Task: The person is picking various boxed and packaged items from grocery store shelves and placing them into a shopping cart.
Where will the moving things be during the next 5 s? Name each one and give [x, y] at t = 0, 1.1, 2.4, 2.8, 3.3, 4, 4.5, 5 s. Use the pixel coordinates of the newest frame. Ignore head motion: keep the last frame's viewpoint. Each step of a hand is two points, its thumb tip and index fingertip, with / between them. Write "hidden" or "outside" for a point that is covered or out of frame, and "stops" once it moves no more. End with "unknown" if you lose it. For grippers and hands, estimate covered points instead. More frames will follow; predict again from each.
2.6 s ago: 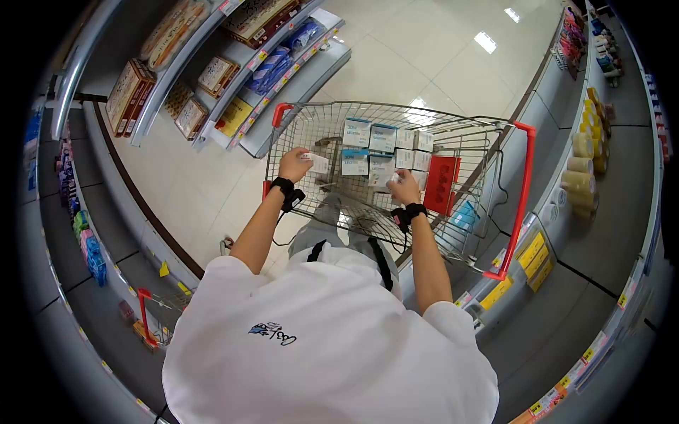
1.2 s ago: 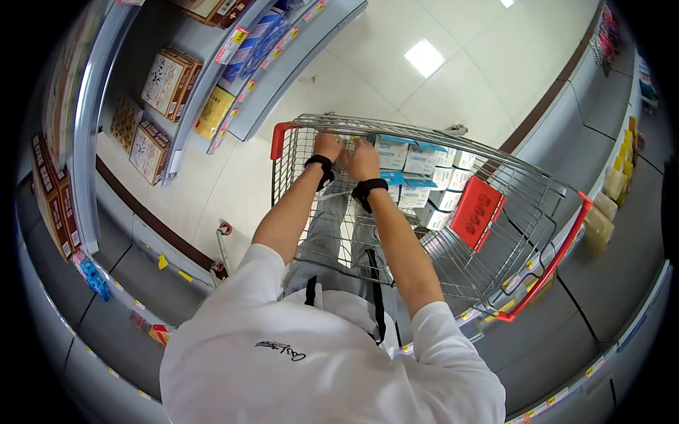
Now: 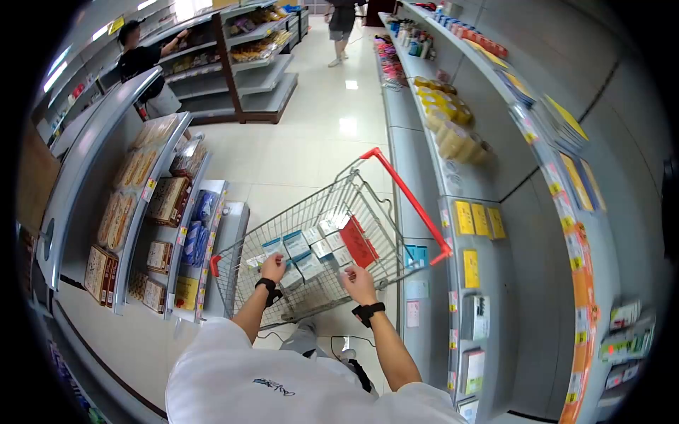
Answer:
slim green and white 5W bulb box: hidden [630, 358] [601, 278] [520, 256] [490, 242] [490, 251] [404, 258] [266, 267]
small white bulb box with green triangle: hidden [626, 325] [626, 325] [626, 325] [626, 325] [621, 311] [617, 224] [358, 247]
left hand: [283, 260]/[281, 254] [436, 276]/[441, 270] [479, 271]/[489, 254] [491, 281]/[502, 254] [474, 265]/[479, 246] [468, 276]/[474, 254] [416, 290]/[410, 249] [278, 280]/[269, 260]
right hand: [342, 271]/[347, 269] [580, 353]/[589, 352] [635, 268]/[638, 268] [548, 237]/[560, 235] [645, 268]/[650, 277] [634, 289]/[638, 283] [621, 214]/[630, 197] [364, 238]/[371, 219]

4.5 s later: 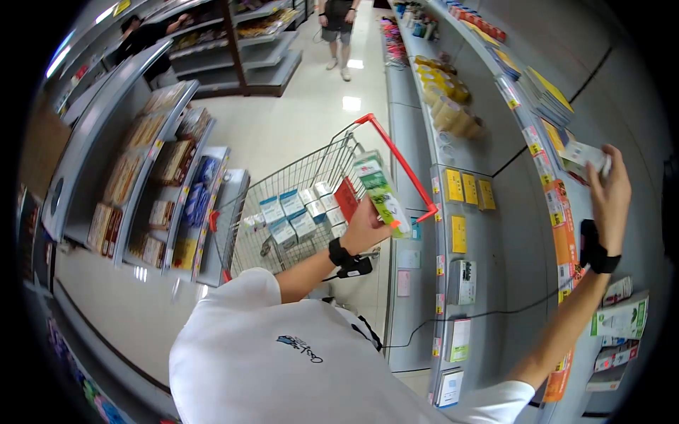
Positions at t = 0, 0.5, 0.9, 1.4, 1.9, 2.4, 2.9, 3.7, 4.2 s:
slim green and white 5W bulb box: [382, 194] [259, 204] [220, 229] [238, 219] [310, 206] [326, 206] [327, 215] hidden hidden
small white bulb box with green triangle: [585, 160] [332, 182] [282, 207] [275, 206] [337, 191] [346, 189] [342, 193] [298, 189] [241, 214]
left hand: [393, 225]/[388, 187] [269, 216]/[262, 199] [228, 234]/[220, 226] [244, 225]/[234, 220] [313, 210]/[305, 206] [328, 210]/[321, 206] [327, 217]/[324, 210] [302, 216]/[299, 214] [231, 235]/[227, 234]
right hand: [594, 159]/[604, 145] [345, 173]/[353, 157] [288, 204]/[291, 189] [280, 204]/[283, 194] [341, 192]/[347, 184] [350, 192]/[357, 185] [345, 196]/[351, 190] [306, 195]/[310, 185] [249, 221]/[246, 211]

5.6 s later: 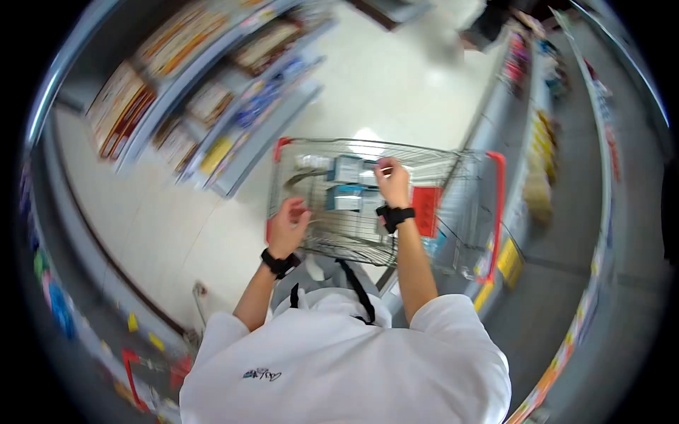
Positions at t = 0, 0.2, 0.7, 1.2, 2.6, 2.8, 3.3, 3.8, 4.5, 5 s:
small white bulb box with green triangle: hidden hidden hidden hidden [546, 408] [546, 407] [585, 369] [575, 349] [445, 354] [399, 320]
small white bulb box with green triangle: hidden hidden hidden hidden [537, 413] [537, 411] [574, 382] [564, 360] [459, 375] [424, 349]
left hand: [307, 211]/[301, 198] [336, 226]/[336, 214] [437, 296]/[442, 291] [456, 354]/[462, 349] [500, 317]/[503, 314] [501, 315]/[504, 312] [503, 312]/[507, 308] [513, 324]/[519, 316] [442, 351]/[447, 324] [398, 318]/[400, 286]
right hand: [375, 163]/[379, 162] [443, 216]/[446, 216] [508, 388]/[510, 387] outside [553, 412]/[554, 415] [554, 410]/[555, 413] [591, 376]/[593, 377] [583, 354]/[591, 346] [463, 367]/[470, 354] [412, 337]/[419, 315]

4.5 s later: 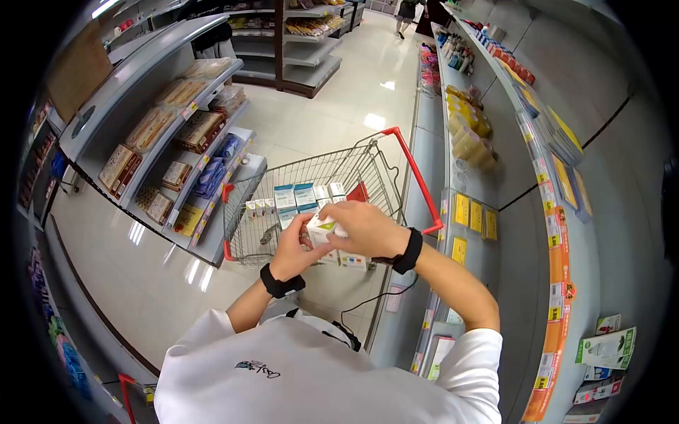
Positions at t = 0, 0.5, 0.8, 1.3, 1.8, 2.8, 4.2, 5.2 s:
small white bulb box with green triangle: [320, 232] [252, 201] [236, 199] [210, 208] [222, 211] [220, 218] [246, 191] [259, 210]
small white bulb box with green triangle: [351, 252] [288, 222] [276, 198] [268, 216] [251, 210] [244, 199] [250, 200] [250, 200]
left hand: [332, 243]/[319, 212] [273, 217]/[266, 192] [245, 210]/[242, 194] [217, 220]/[210, 213] [229, 228]/[218, 219] [230, 233]/[218, 227] [253, 208]/[249, 203] [264, 213]/[251, 220]
right hand: [336, 230]/[331, 213] [264, 205]/[265, 189] [260, 183]/[269, 179] [263, 204]/[270, 202] [247, 213]/[255, 212] [236, 203]/[242, 198] [263, 186]/[270, 188] [289, 194]/[292, 196]

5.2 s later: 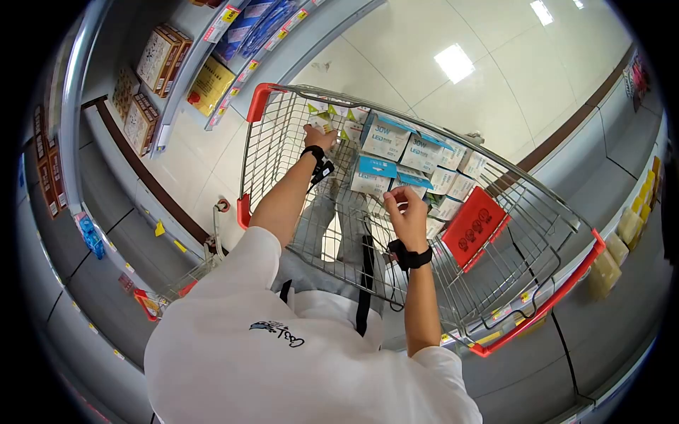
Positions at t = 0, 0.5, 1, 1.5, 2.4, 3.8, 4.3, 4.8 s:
left hand: [337, 128]/[311, 123] [339, 117]/[319, 112] [321, 100]/[309, 97] [324, 108]/[311, 105] [403, 287]/[411, 270] [437, 409]/[447, 405] outside outside
right hand: [387, 192]/[391, 194] [388, 193]/[392, 195] [388, 198]/[394, 201] [387, 223]/[394, 222] [394, 421]/[395, 418] outside outside outside

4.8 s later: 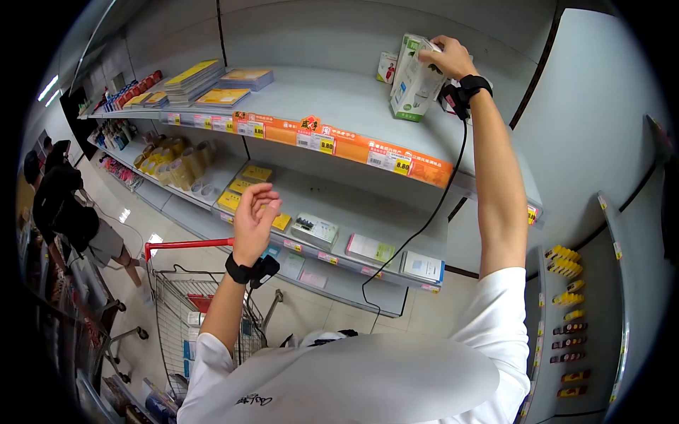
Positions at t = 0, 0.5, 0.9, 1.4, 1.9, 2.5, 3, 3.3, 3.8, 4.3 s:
large white and green LED bulb box: [407, 72] [407, 72] [414, 72] [405, 73] [403, 70] [199, 147] [154, 358] [183, 393] [220, 381] [245, 390]
large white and green LED bulb box: [428, 83] [464, 100] [494, 121] [504, 125] [491, 122] [279, 123] [153, 332] [177, 358] [213, 342] [229, 364]
left hand: [277, 201]/[271, 184] [357, 91]/[344, 77] [437, 46]/[418, 26] [440, 53]/[422, 32] [424, 44]/[404, 27] [148, 122]/[130, 120] [125, 373]/[113, 366] [159, 402]/[145, 399] [207, 385]/[194, 386] [227, 389]/[218, 395]
right hand: [422, 54]/[433, 42] [472, 71]/[477, 54] [512, 96]/[516, 86] [517, 108]/[522, 88] [509, 98]/[506, 79] [295, 73]/[291, 44] [131, 320]/[121, 288] [162, 350]/[153, 327] [210, 343]/[205, 325] [222, 362]/[218, 352]

